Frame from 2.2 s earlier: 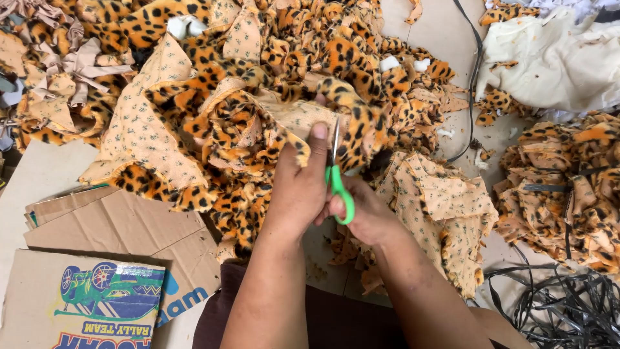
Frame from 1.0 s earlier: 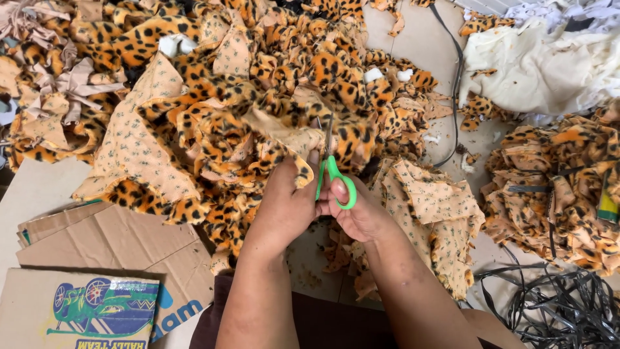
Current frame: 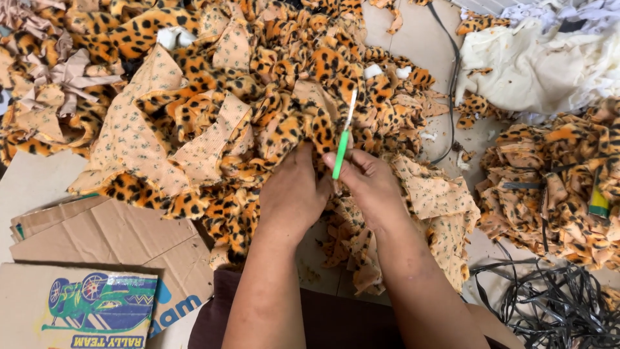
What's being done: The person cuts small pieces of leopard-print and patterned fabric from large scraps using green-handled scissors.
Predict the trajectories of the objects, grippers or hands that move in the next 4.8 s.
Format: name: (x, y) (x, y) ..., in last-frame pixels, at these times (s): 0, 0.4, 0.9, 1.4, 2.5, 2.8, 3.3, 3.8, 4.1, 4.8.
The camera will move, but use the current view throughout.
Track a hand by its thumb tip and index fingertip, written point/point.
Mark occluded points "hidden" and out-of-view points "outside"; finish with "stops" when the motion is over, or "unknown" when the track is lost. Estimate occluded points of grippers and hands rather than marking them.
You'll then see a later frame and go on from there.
green-handled scissors: (344, 139) (389, 100) (536, 2) (335, 165) (341, 189) (342, 187) (342, 190) (342, 187) (340, 188) (333, 185)
leopard-print fabric scrap: (305, 126) (321, 130) (344, 61) (304, 101) (319, 118) (315, 119) (317, 119) (318, 119) (317, 120) (310, 122)
left hand: (328, 176)/(310, 149) (301, 140)/(321, 130) (246, 126)/(277, 104) (293, 146)/(291, 146) (308, 154)/(307, 150) (313, 158)/(312, 158) (314, 153)/(315, 156) (313, 153)/(315, 155) (316, 157)/(321, 161) (307, 159)/(311, 165)
right hand: (326, 156)/(325, 158) (355, 136)/(346, 116) (483, 22)/outside (312, 185)/(309, 177) (343, 214)/(346, 223) (343, 210)/(344, 217) (344, 216)/(344, 221) (345, 209)/(345, 218) (345, 206)/(339, 220) (335, 212)/(339, 213)

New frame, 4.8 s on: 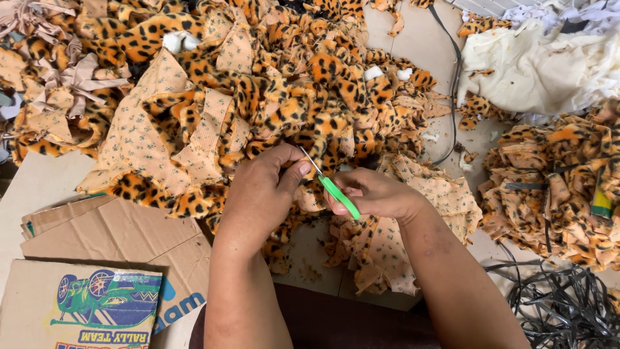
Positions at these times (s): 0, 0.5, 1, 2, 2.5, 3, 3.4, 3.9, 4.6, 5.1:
green-handled scissors: (330, 186) (326, 185) (326, 183) (324, 147) (361, 145) (350, 204) (352, 186) (325, 195) (325, 186) (337, 178)
leopard-print fabric scrap: (305, 124) (305, 124) (305, 124) (297, 124) (304, 126) (305, 122) (304, 116) (296, 109) (303, 111) (311, 112)
floral-backed leopard fabric piece: hidden hidden hidden hidden (297, 202) (311, 194) (317, 170) (314, 132) (317, 138) (325, 142)
left hand: (303, 161)/(307, 167) (295, 158)/(296, 164) (299, 158)/(299, 161) (306, 193)/(297, 155) (292, 156)/(283, 155) (313, 172)/(305, 166) (317, 168)/(314, 178) (299, 128)/(318, 138) (315, 136)/(328, 164) (332, 148)/(334, 186)
right hand: (332, 213)/(337, 214) (330, 206)/(341, 209) (328, 204)/(337, 211) (317, 166)/(303, 175) (346, 166)/(343, 158) (354, 224)/(356, 228) (349, 211)/(355, 205) (337, 210)/(313, 234) (320, 204)/(306, 208) (328, 177)/(312, 186)

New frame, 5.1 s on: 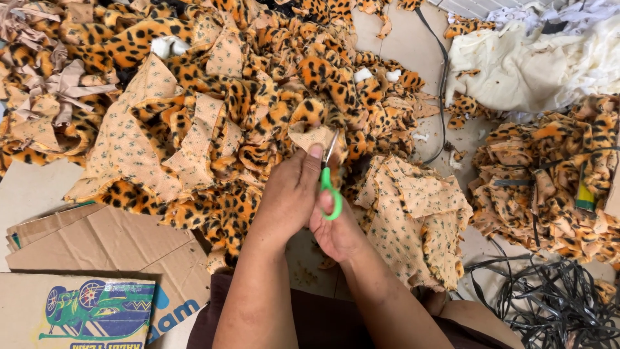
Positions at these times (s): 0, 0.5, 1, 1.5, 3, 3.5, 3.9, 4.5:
green-handled scissors: (327, 176) (328, 171) (390, 157) (438, 132) (448, 231) (473, 169) (417, 152) (443, 171)
floral-backed leopard fabric piece: (315, 141) (310, 140) (320, 158) (355, 151) (400, 209) (416, 217) (392, 217) (391, 206)
left hand: (322, 146)/(325, 184) (319, 150)/(317, 189) (243, 125)/(291, 102) (331, 183)/(341, 118) (399, 224)/(377, 215) (391, 239)/(375, 252) (376, 255)/(354, 269) (392, 249)/(394, 204)
right hand: (319, 175)/(303, 185) (328, 175)/(302, 180) (388, 167)/(353, 166) (439, 157)/(398, 151) (438, 247)/(450, 231) (452, 192)/(474, 163) (420, 174)/(417, 141) (426, 176)/(419, 167)

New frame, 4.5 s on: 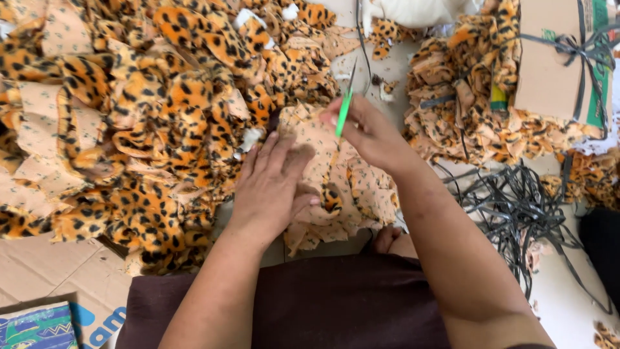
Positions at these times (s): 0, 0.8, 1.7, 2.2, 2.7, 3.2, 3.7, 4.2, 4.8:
green-handled scissors: (346, 103) (348, 165) (346, 149) (164, 41) outside outside (216, 20) outside (198, 23)
floral-backed leopard fabric piece: (318, 155) (313, 168) stops
long leopard-print fabric scrap: hidden hidden (179, 109) (132, 85) outside (58, 88) (73, 84) (16, 93) (14, 127)
left hand: (318, 199)/(311, 152) (337, 168)/(331, 133) (207, 136)/(183, 114) (118, 113)/(117, 88) outside (59, 129)/(3, 95) (129, 115)/(121, 99) (42, 110)/(20, 84) outside
right hand: (327, 113)/(324, 105) (331, 180)/(343, 156) (324, 166)/(327, 136) (170, 75)/(168, 75) outside (197, 36)/(195, 16) (198, 37)/(193, 43) outside (193, 60)/(196, 50)

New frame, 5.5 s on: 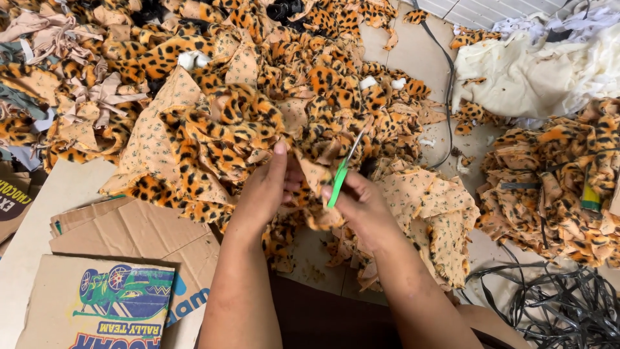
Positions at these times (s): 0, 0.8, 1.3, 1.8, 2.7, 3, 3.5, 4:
green-handled scissors: (342, 173) (309, 186) (308, 172) (320, 179) (401, 125) (454, 111) (444, 220) (460, 163)
long leopard-print fabric scrap: (247, 131) (248, 130) (248, 126) (252, 123) (230, 126) stops
small leopard-print fabric piece: (318, 189) (322, 166) (323, 159) (323, 157) (342, 161) (369, 147) (350, 172) (411, 200)
left hand: (279, 143)/(298, 173) (294, 139)/(295, 146) (294, 144)/(295, 148) (295, 140)/(301, 147) (355, 195)/(343, 142) (356, 179)/(357, 169) (337, 158)/(345, 145) (401, 181)/(404, 144)
right hand: (322, 190)/(320, 179) (310, 192)/(293, 217) (305, 183)/(298, 206) (314, 190)/(311, 217) (391, 142)/(363, 146) (450, 133)/(404, 133) (437, 253)/(413, 248) (430, 185)/(453, 156)

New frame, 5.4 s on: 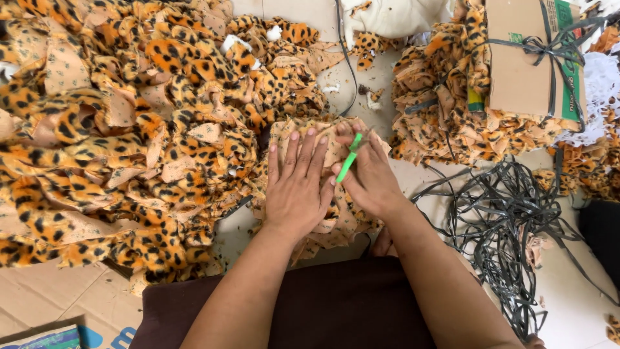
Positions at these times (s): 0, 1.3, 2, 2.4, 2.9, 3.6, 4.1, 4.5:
green-handled scissors: (351, 155) (134, 82) outside (182, 21) (388, 121) (427, 120) (389, 160) (391, 156)
small tapered leopard-print piece: hidden hidden (107, 66) (157, 86) (313, 144) (389, 163) (356, 185) (356, 185)
left hand: (333, 175)/(323, 139) (124, 145)/(118, 114) (114, 145)/(61, 95) (168, 122)/(185, 130) (307, 153)/(311, 153) (349, 198)/(352, 190) (287, 217)/(295, 190) (267, 220)/(278, 189)
right hand: (330, 163)/(336, 140) (103, 108)/(117, 106) (137, 21)/(142, 28) (161, 50)/(174, 68) (365, 148)/(349, 138) (413, 157)/(425, 114) (383, 179)/(390, 165) (387, 175)/(395, 161)

